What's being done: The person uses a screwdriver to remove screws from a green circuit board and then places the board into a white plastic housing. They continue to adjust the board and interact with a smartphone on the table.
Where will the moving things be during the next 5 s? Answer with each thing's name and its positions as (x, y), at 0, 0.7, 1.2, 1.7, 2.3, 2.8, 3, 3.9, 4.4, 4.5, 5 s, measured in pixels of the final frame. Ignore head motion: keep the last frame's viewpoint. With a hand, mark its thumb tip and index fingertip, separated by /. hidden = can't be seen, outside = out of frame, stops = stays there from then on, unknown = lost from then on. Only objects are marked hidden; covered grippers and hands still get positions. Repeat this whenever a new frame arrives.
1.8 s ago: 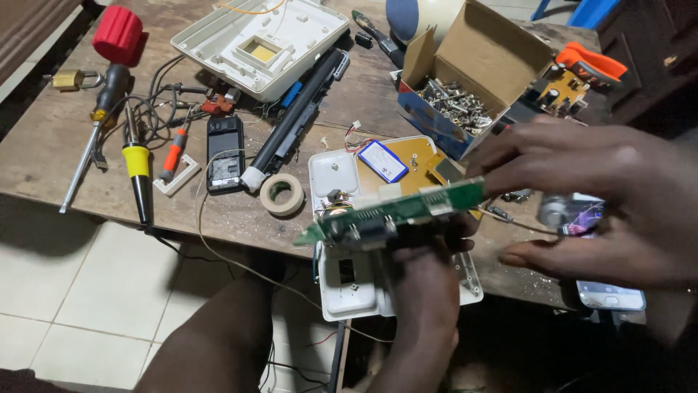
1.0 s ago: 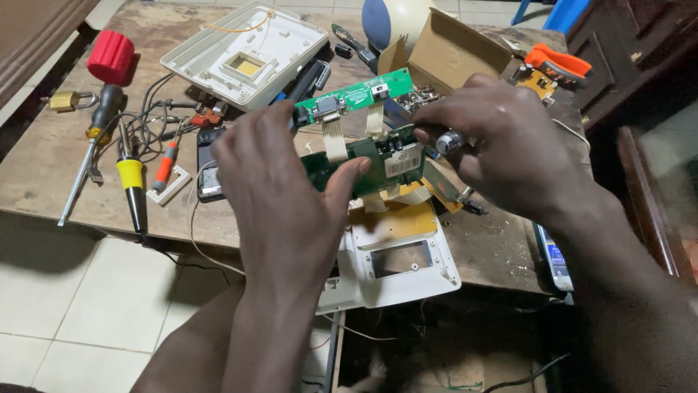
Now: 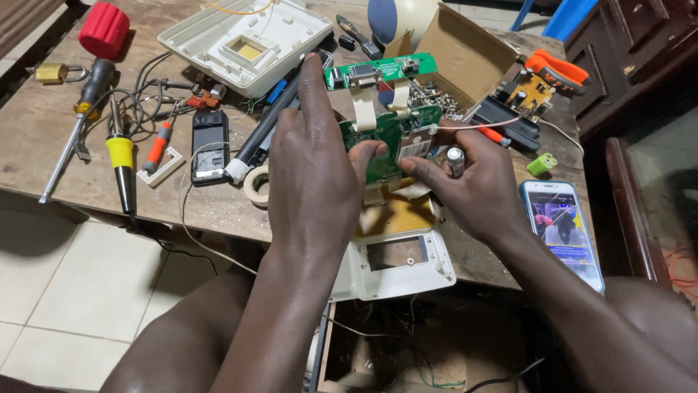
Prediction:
clear-handled screwdriver: (455, 162) (440, 154) (436, 149) (449, 144) (470, 155) (462, 154) (461, 153) (458, 149) (460, 150) (457, 149) (450, 143)
left hand: (381, 146)/(309, 57) (379, 141)/(311, 62) (374, 141)/(306, 68) (375, 142)/(298, 71) (384, 151)/(288, 67) (388, 151)/(297, 72) (391, 152)/(298, 72) (388, 155)/(298, 70) (386, 154)/(297, 71) (387, 153)/(299, 70) (355, 135)/(322, 42)
right hand: (402, 165)/(424, 132) (395, 154)/(411, 146) (388, 163)/(411, 142) (404, 172)/(453, 172) (424, 167)/(430, 140) (418, 170)/(421, 164) (418, 171)/(423, 174) (420, 163)/(427, 156) (413, 165)/(425, 158) (409, 166)/(424, 157) (405, 159)/(427, 143)

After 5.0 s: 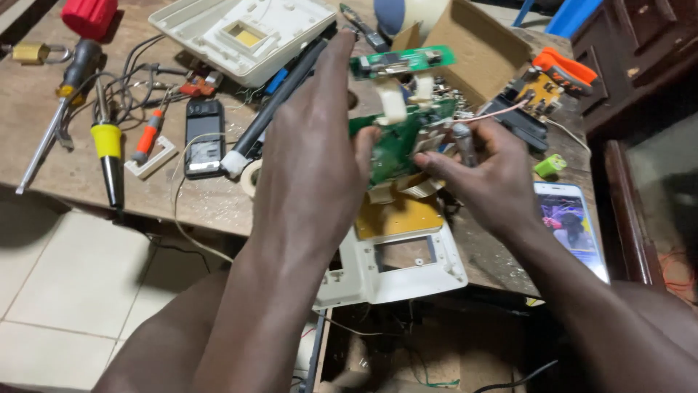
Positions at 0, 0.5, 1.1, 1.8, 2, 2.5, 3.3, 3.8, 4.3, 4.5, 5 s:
large green circuit board with connector strip: (393, 144) (424, 139) (417, 143) (409, 140) (410, 143) (406, 140) (383, 139) (339, 122) (322, 110) (327, 110) (342, 113)
clear-handled screwdriver: (466, 144) (494, 145) (487, 136) (482, 130) (484, 130) (484, 121) (481, 129) (499, 137) (485, 119) (482, 122) hidden
left hand: (371, 135)/(342, 35) (405, 137)/(372, 38) (405, 142)/(362, 50) (397, 149)/(345, 60) (385, 151)/(358, 77) (382, 140)/(364, 93) (356, 136)/(344, 96) (296, 140)/(271, 90) (291, 142)/(268, 103) (296, 141)/(280, 110) (342, 168)/(336, 151)
right hand: (418, 159)/(441, 143) (446, 155)/(469, 143) (440, 158)/(487, 116) (428, 155)/(451, 139) (429, 156)/(455, 138) (434, 145)/(467, 151) (438, 153)/(448, 132) (472, 128)/(463, 130) (490, 142)/(492, 115) (493, 134)/(494, 115) (467, 169)/(459, 150)

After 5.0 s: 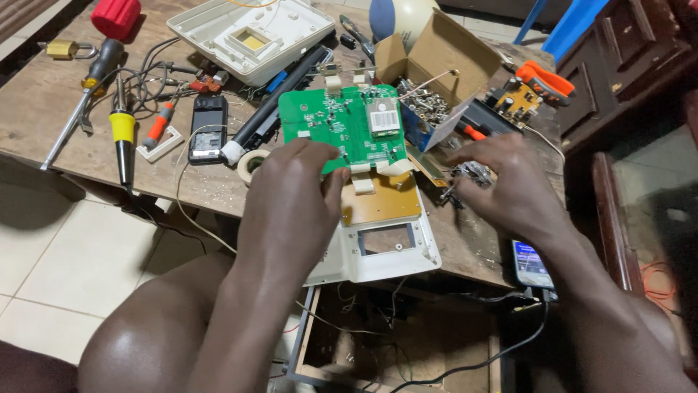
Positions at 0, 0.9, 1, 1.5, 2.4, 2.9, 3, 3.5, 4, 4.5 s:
small LCD display board: (426, 167) (434, 158) (436, 159) (443, 150) (386, 234) (389, 239) (389, 240) (404, 212) (379, 236) (370, 238)
left hand: (340, 175)/(336, 159) (372, 215)/(369, 176) (378, 203)/(371, 155) (386, 183)/(394, 173) (372, 181)/(368, 178) (338, 249)/(340, 243) (339, 251)/(337, 246) (343, 255)/(313, 203) (347, 260)/(317, 218) (342, 245)/(332, 222)
right hand: (456, 183)/(450, 165) (451, 159)/(441, 159) (455, 159)/(445, 157) (444, 169)/(456, 173) (406, 245)/(389, 240) (401, 254)/(390, 244) (404, 255)/(392, 245) (423, 215)/(402, 192) (408, 248)/(389, 232) (399, 256)/(385, 242)

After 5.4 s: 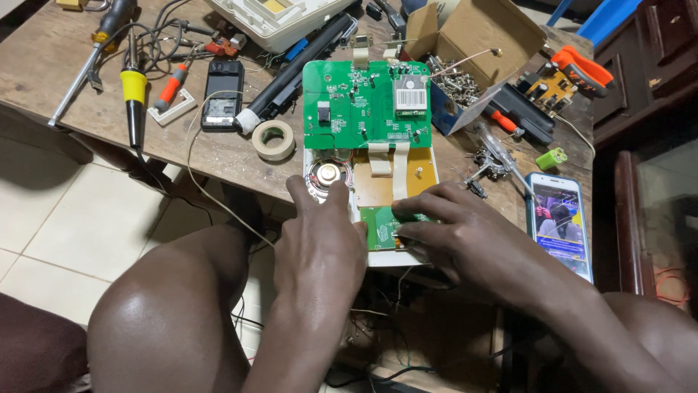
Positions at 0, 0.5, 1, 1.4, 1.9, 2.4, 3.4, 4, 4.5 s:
left hand: (357, 226)/(343, 199) (358, 217)/(344, 203) (361, 228)/(344, 204) (368, 248)/(344, 205) (370, 242)/(346, 202) (372, 233)/(347, 195) (382, 231)/(345, 200) (400, 246)/(416, 213) (385, 251)/(411, 214)
right hand: (408, 251)/(397, 238) (401, 245)/(398, 232) (407, 251)/(398, 235) (407, 258)/(403, 240) (406, 248)/(400, 238) (409, 248)/(405, 236) (443, 246)/(421, 215) (439, 251)/(423, 203) (436, 256)/(433, 202)

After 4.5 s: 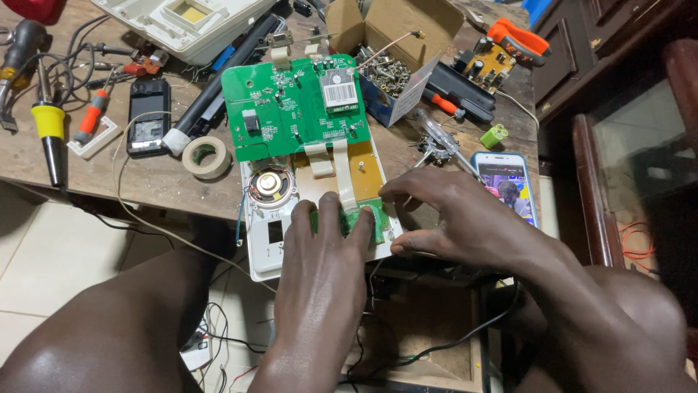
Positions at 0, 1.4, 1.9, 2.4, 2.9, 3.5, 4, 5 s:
clear-handled screwdriver: (446, 142) (446, 142) (445, 134) (442, 128) (443, 134) (446, 133) (450, 134) (482, 92)
left hand: (341, 254)/(362, 212) (353, 253)/(365, 211) (353, 255)/(364, 207) (355, 254)/(364, 208) (357, 252)/(365, 207) (355, 255)/(364, 208) (354, 253)/(364, 208) (358, 257)/(369, 208)
right hand: (392, 251)/(382, 197) (441, 168)/(441, 164) (453, 150)/(463, 140) (458, 144)/(447, 136) (458, 149)/(453, 140) (458, 150)/(452, 134) (462, 148)/(453, 134) (490, 99)/(494, 83)

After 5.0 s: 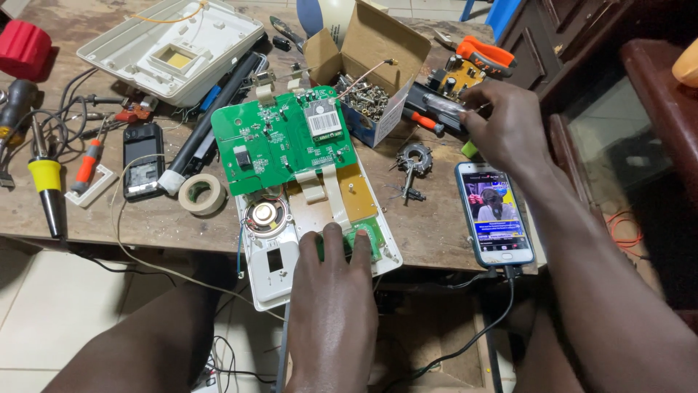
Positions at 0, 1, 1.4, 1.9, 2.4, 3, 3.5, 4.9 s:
clear-handled screwdriver: (449, 110) (434, 109) stops
right hand: (460, 114)/(462, 98) (431, 145)/(444, 162) (434, 161)/(440, 160) (431, 172)/(433, 169) (421, 175)/(422, 170) (417, 175)/(419, 169) (418, 174)/(422, 176) (375, 233)/(374, 229)

